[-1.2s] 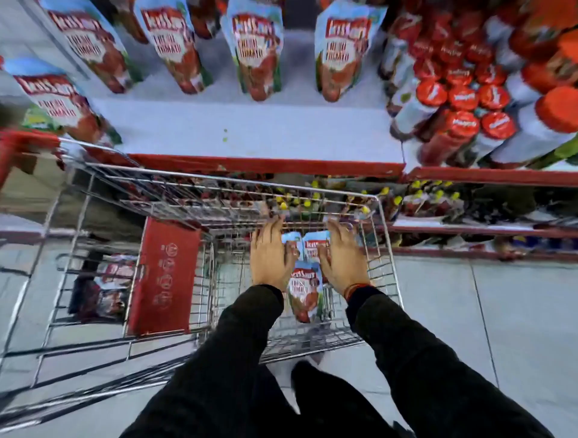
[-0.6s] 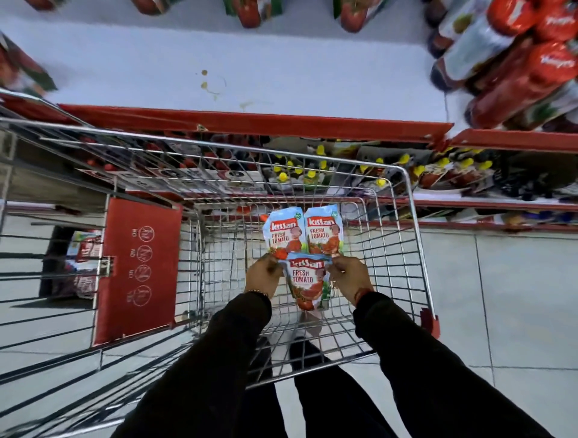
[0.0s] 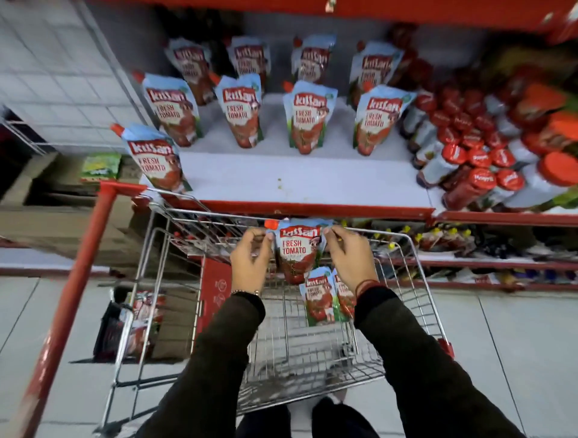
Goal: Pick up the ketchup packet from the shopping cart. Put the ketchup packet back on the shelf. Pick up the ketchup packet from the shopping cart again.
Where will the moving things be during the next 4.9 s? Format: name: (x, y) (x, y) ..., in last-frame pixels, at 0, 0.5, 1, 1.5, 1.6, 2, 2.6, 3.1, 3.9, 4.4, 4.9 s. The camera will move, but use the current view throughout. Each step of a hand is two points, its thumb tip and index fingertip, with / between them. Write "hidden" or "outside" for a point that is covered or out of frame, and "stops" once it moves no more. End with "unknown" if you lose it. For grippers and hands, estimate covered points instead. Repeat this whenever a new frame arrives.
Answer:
Kissan ketchup pouch with folded top: (298, 248) (245, 162) (245, 174) (235, 176) stops
Kissan ketchup pouch: (318, 296) (318, 296) (318, 296) (318, 296) (318, 296) (318, 294) (320, 291) (329, 245) (311, 177) (311, 179) (303, 176)
left hand: (271, 235)/(272, 238) (210, 144)/(213, 147) (212, 159)/(211, 158) (275, 244)/(277, 239) (291, 262)/(291, 261) (302, 297)/(299, 296) (305, 288)/(305, 291) (306, 242)/(305, 241) (290, 174)/(287, 174) (290, 178)/(287, 174) (311, 227)/(308, 219)
right hand: (327, 229)/(323, 233) (274, 150)/(271, 149) (266, 163)/(268, 158) (320, 239)/(318, 240) (331, 260)/(330, 264) (338, 295)/(337, 301) (338, 290)/(336, 292) (352, 246)/(352, 246) (337, 176)/(336, 175) (338, 179)/(338, 179) (354, 224)/(356, 217)

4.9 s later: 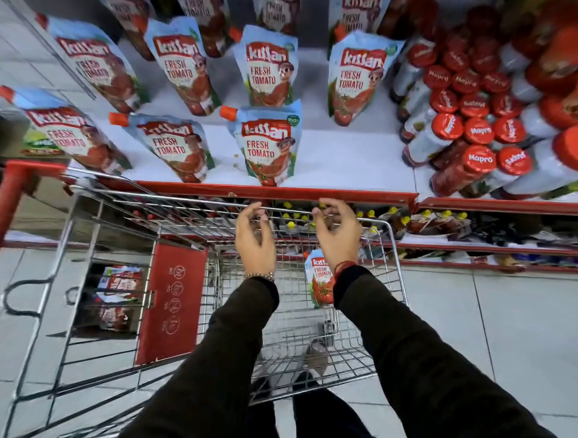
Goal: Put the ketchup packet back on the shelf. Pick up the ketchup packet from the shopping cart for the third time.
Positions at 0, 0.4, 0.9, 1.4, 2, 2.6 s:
Kissan ketchup pouch: (321, 279) (321, 279) (324, 278) (323, 276) (353, 212) (370, 151)
left hand: (262, 216)/(260, 205) (297, 258)/(297, 253) (304, 285)/(305, 285) (308, 279)/(306, 280) (323, 220)/(323, 216) (338, 151)/(338, 151)
right hand: (316, 211)/(320, 202) (332, 255)/(334, 254) (339, 281)/(338, 278) (343, 276)/(340, 277) (387, 221)/(387, 214) (397, 162)/(395, 160)

